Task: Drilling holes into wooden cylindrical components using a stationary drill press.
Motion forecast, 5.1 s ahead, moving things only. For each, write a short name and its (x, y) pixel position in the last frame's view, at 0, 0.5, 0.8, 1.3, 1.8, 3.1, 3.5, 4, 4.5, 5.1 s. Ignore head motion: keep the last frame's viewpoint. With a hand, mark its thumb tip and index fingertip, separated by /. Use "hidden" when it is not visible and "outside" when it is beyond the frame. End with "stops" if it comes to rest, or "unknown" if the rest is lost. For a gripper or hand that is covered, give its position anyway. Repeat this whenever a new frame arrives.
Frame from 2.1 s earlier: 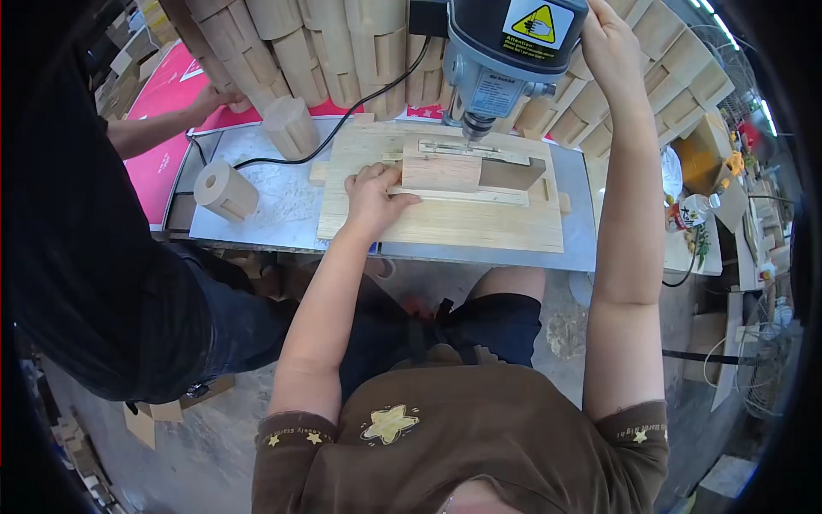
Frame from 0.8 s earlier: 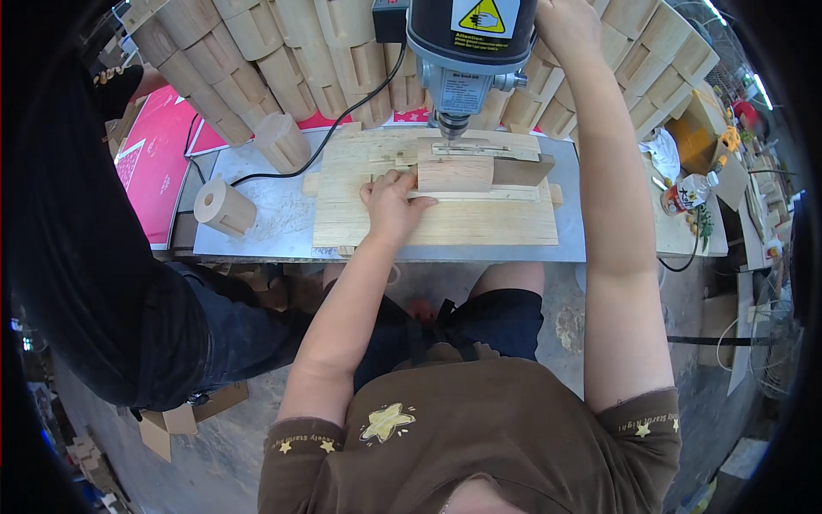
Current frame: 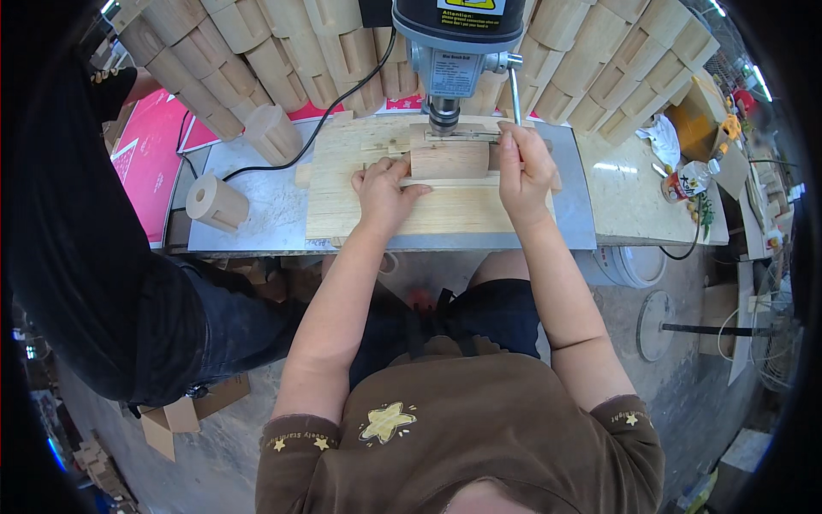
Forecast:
slotted wooden cylinder: (450, 154) (447, 156) (451, 154) (402, 205) (214, 189) (181, 181) stops
slotted wooden cylinder: (274, 134) (274, 134) (274, 134) (274, 134) (274, 134) (275, 133) (279, 132) (240, 133) (377, 216) (402, 219)
wooden jig with metal guide: (496, 168) (501, 167) (503, 166) (466, 215) (457, 233) (462, 232) (463, 232) (465, 232) (478, 204) (477, 208)
drill press lever with red knob: (515, 98) (530, 42) (527, 14) (534, 2) stops
left hand: (424, 189)/(413, 165) (425, 191)/(410, 159) (438, 186)/(415, 158) (383, 238)/(365, 212) (209, 219)/(196, 191) (284, 143)/(241, 121) (288, 143)/(258, 137) (256, 150)/(211, 146) (373, 201)/(368, 179) (408, 190)/(405, 181)
right hand: (505, 135)/(503, 127) (542, 4)/(543, 7) (527, 3)/(522, 3) (508, 210)/(505, 190) (519, 228)/(516, 209) (519, 230)/(519, 209) (518, 230)/(516, 209) (516, 231)/(513, 208) (521, 192)/(515, 172) (517, 195)/(509, 174)

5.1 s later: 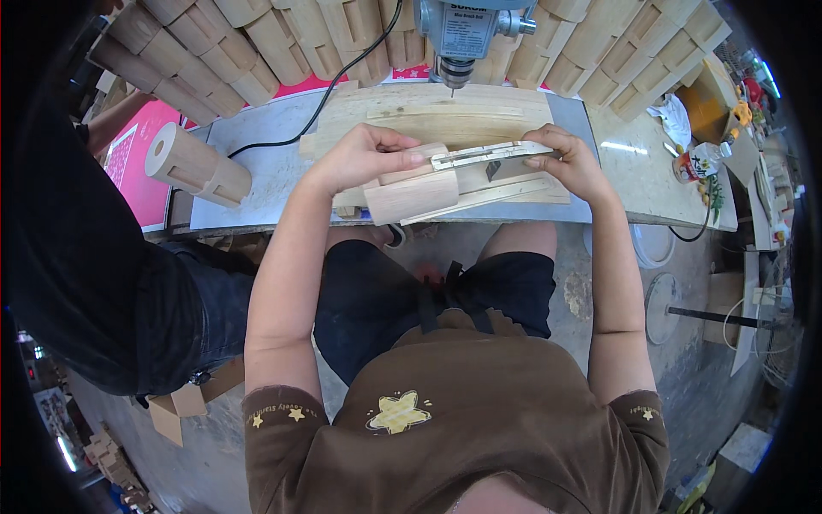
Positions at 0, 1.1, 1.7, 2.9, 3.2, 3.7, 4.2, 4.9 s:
slotted wooden cylinder: (411, 188) (434, 121) (432, 124) (459, 123) (460, 124) (463, 117) (470, 104) (476, 114)
wooden jig with metal guide: (488, 177) (487, 132) (489, 135) (515, 136) (515, 136) (505, 137) (530, 121) (527, 138)
drill press lever with red knob: outside outside outside outside (552, 10) (523, 55) hidden hidden
left hand: (417, 157)/(414, 149) (410, 160)/(394, 129) (407, 164)/(396, 130) (436, 158)/(422, 127) (437, 159)/(423, 134) (437, 157)/(418, 135) (453, 144)/(436, 121) (456, 151)/(439, 130)
right hand: (530, 164)/(522, 142) (501, 122)/(502, 95) outside outside outside (517, 104)/(514, 97) outside (530, 116)/(534, 88)

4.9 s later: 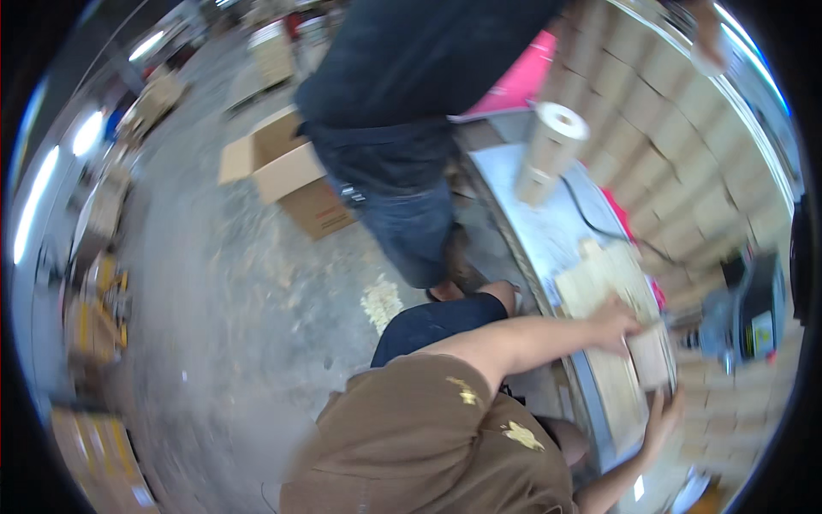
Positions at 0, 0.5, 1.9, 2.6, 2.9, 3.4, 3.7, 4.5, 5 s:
slotted wooden cylinder: (650, 357) (613, 332) (634, 355) (636, 337) (632, 331) (633, 334) (632, 330) (640, 350) (641, 351)
wooden jig with metal guide: (646, 401) (625, 381) (641, 392) (643, 381) (641, 376) (641, 378) (640, 376) (646, 393) (644, 386)
drill press lever with red knob: hidden (751, 345) hidden hidden (739, 375) (702, 385) (700, 379) (721, 376) (699, 376)
left hand: (620, 358)/(630, 337) (584, 329)/(595, 309) (598, 358)/(621, 327) (607, 335)/(626, 315) (602, 331)/(618, 311) (603, 333)/(622, 311) (602, 330)/(622, 309) (612, 349)/(628, 326) (612, 349)/(629, 325)
right hand: (661, 394)/(680, 384) (644, 402)/(657, 395) (645, 392)/(666, 382) (770, 371)/(778, 366) (760, 366)/(756, 365) (684, 394)/(687, 389) (683, 387)/(687, 384) (731, 389)/(725, 387) (677, 385)/(684, 380)

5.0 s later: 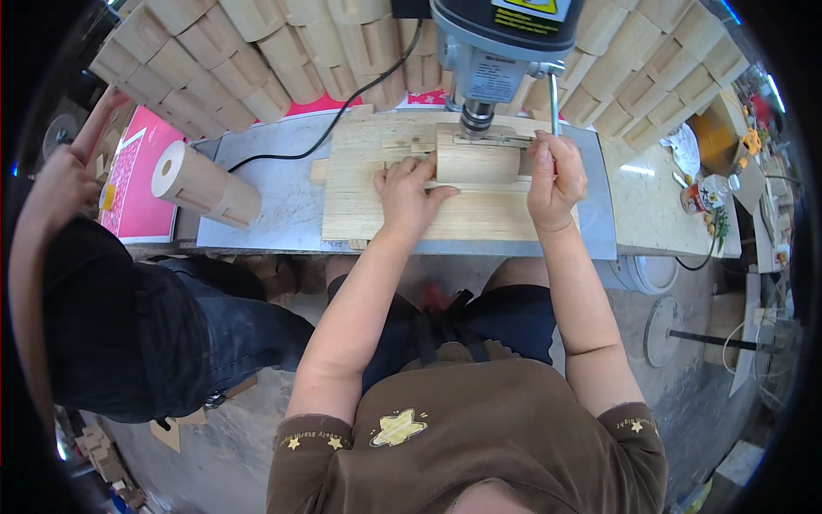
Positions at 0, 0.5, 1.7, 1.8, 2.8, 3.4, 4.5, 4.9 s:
slotted wooden cylinder: (478, 157) (485, 154) (330, 204) (341, 205) (357, 201) (349, 182) (476, 196) (450, 155)
wooden jig with metal guide: (523, 172) (540, 174) (484, 218) (481, 219) (489, 220) (483, 231) (528, 210) (501, 172)
drill press lever with red knob: (554, 105) (597, 10) stops
left hand: (454, 193)/(439, 159) (460, 192)/(444, 158) (329, 226)/(316, 198) (342, 227)/(328, 195) (368, 224)/(355, 173) (331, 164)/(317, 183) (462, 243)/(432, 191) (434, 193)/(414, 153)
right hand: (539, 146)/(539, 135) outside (537, 211)/(536, 190) (534, 211)/(534, 191) (539, 213)/(541, 190) (529, 235)/(533, 213) (537, 197)/(544, 173) (510, 158)/(518, 133)

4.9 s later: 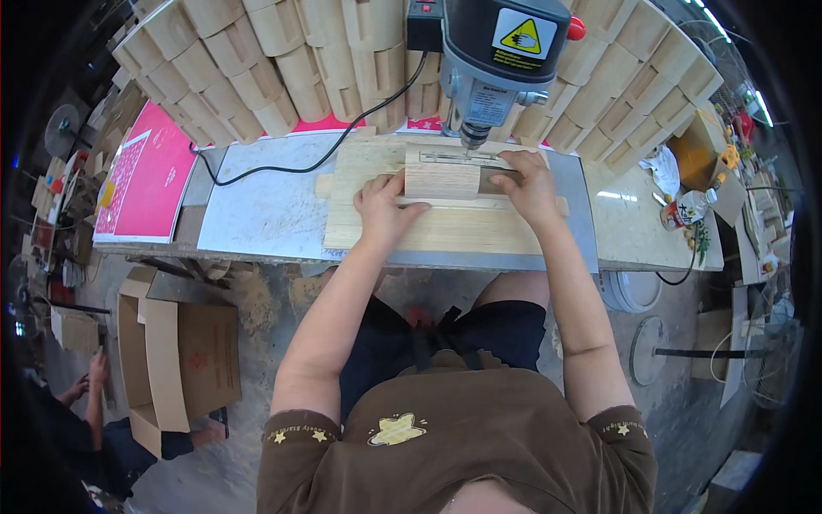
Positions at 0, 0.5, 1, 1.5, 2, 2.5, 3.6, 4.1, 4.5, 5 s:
slotted wooden cylinder: (442, 175) (439, 175) (441, 176) (441, 176) (469, 177) (469, 176) (449, 194) (359, 246) (201, 212) (181, 239)
wooden jig with metal guide: (488, 190) (492, 190) (495, 189) (495, 190) (518, 191) (511, 192) (497, 214) (441, 269) (466, 272) (457, 270)
drill press lever with red knob: (568, 44) (561, 50) (546, 119) (552, 116) (566, 77) (539, 128) (569, 40) stops
left hand: (426, 210)/(408, 172) (422, 208)/(408, 177) (422, 209)/(410, 177) (423, 208)/(409, 179) (448, 210)/(433, 176) (449, 208)/(434, 175) (420, 216)/(413, 186) (318, 270)/(308, 241) (171, 218)/(186, 209) (166, 254)/(190, 216)
right hand: (497, 177)/(504, 155) (561, 2)/(553, 24) (553, 151)/(548, 142) (561, 133)/(556, 130) (578, 34)/(580, 49) (529, 164)/(526, 153) (516, 212)/(517, 190) (492, 267)/(493, 250) (516, 258)/(517, 253) (507, 262)/(511, 254)

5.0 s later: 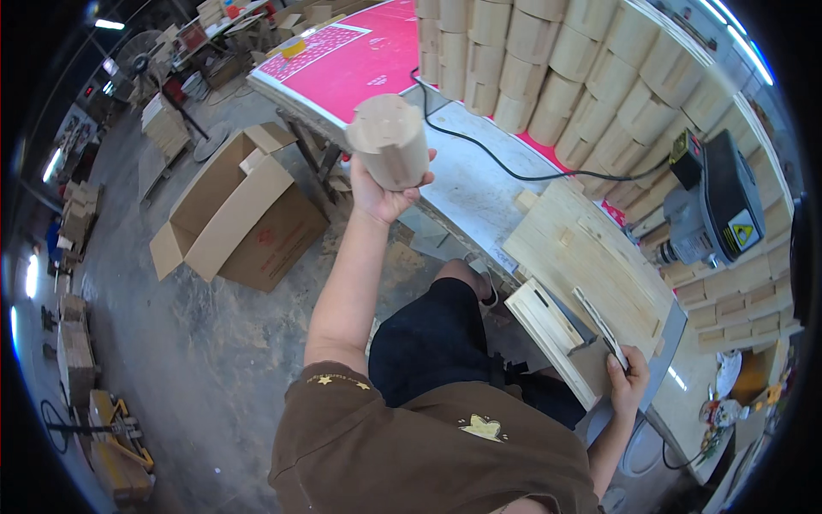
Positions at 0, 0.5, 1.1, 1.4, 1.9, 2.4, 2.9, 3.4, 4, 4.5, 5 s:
slotted wooden cylinder: (389, 141) (331, 185) (236, 189) (223, 198) hidden hidden hidden hidden hidden hidden hidden
slotted wooden cylinder: hidden hidden hidden hidden outside outside outside outside outside outside (552, 132)
wooden jig with metal guide: (573, 339) (595, 337) (615, 332) (622, 330) (617, 337) (621, 324) (607, 313) (607, 307) (607, 310) stops
left hand: (366, 140)/(415, 132) (309, 196)/(327, 185) (224, 199)/(236, 201) (251, 189)/(261, 192) (361, 175)/(361, 185) (438, 48)/(441, 51) (591, 28)/(583, 38) (638, 61)/(618, 39) outside (551, 9)/outside (528, 123)/(515, 97)
right hand: (610, 359)/(615, 356) (634, 358)/(636, 354) (647, 351)/(649, 344) (654, 355)/(662, 351) (649, 362)/(655, 359) (641, 357)/(652, 348) (628, 339)/(645, 329) (622, 340)/(638, 334) (629, 344)/(640, 339) (624, 344)/(636, 339) (622, 344)/(640, 338)

